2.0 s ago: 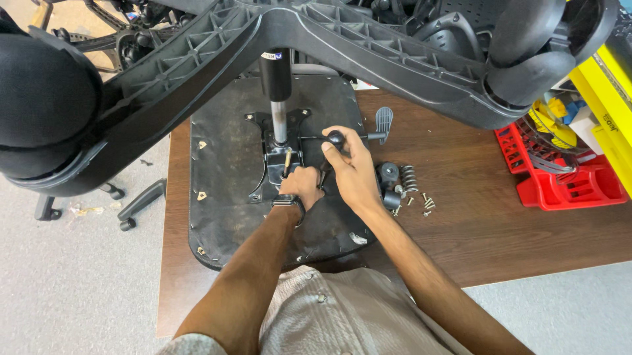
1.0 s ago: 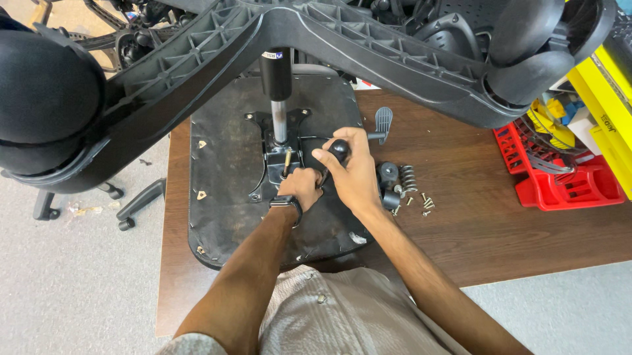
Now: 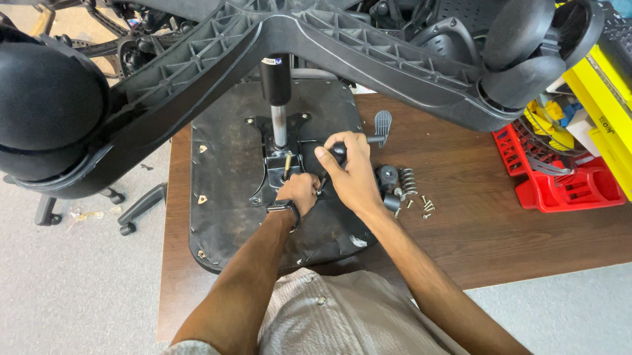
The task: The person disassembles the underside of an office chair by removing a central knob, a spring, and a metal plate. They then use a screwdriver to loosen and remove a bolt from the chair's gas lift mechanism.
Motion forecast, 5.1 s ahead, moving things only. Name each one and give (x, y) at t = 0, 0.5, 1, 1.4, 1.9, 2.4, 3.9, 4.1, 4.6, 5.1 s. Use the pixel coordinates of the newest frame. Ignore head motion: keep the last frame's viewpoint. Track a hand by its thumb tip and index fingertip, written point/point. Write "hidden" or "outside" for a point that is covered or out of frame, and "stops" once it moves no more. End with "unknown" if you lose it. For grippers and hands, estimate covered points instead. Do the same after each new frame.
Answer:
right hand: (320, 154)/(328, 146) (318, 156)/(331, 144) (323, 157)/(334, 143) (319, 162)/(330, 140) (317, 161)/(331, 142) (316, 158)/(332, 146) (317, 151)/(326, 144) (319, 157)/(329, 143) (322, 154)/(327, 145) (339, 149)/(345, 141)

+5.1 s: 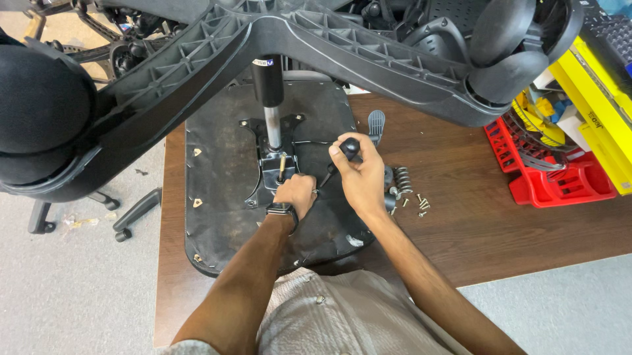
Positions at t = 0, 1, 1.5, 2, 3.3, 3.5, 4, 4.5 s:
black-handled screwdriver: (340, 161) (337, 158) (327, 165) (320, 167) (319, 161) (318, 159) stops
right hand: (333, 149)/(339, 140) (329, 150)/(335, 137) (308, 169)/(325, 148) (301, 169)/(308, 155) (307, 161)/(315, 142) (311, 155)/(312, 144) (318, 156)/(315, 143) (315, 153)/(318, 137)

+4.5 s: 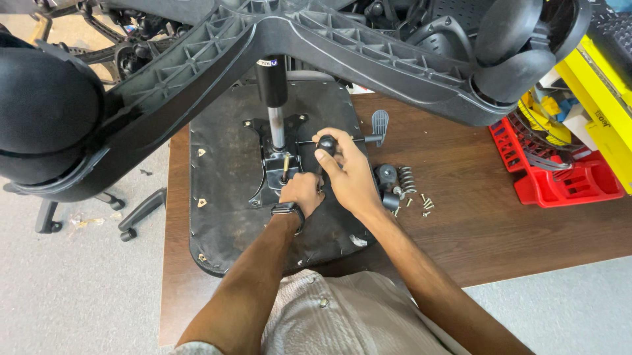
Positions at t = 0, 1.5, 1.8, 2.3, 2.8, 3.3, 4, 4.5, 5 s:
right hand: (318, 153)/(321, 137) (315, 153)/(323, 143) (309, 163)/(315, 148) (307, 160)/(319, 144) (309, 160)/(322, 143) (312, 158)/(321, 139) (319, 158)/(323, 136) (307, 162)/(315, 142) (306, 161)/(319, 150)

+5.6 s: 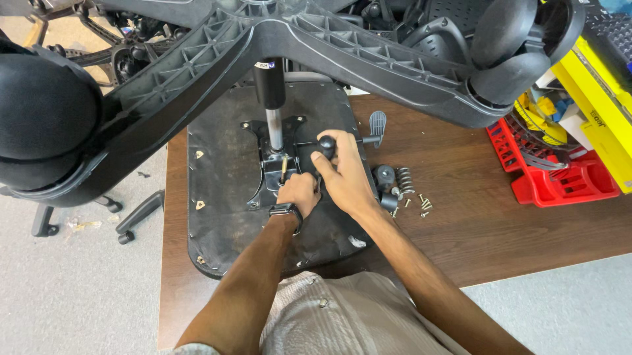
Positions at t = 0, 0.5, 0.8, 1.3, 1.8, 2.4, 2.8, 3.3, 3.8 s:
black-handled screwdriver: (324, 157) (319, 157) (322, 163) (317, 161) (321, 160) (321, 161) (319, 159) stops
right hand: (315, 157)/(322, 139) (312, 160)/(315, 144) (306, 164)/(313, 153) (296, 163)/(307, 152) (303, 158)/(315, 144) (302, 159)/(315, 142) (306, 159)/(306, 148) (303, 163)/(302, 148) (304, 160)/(311, 143)

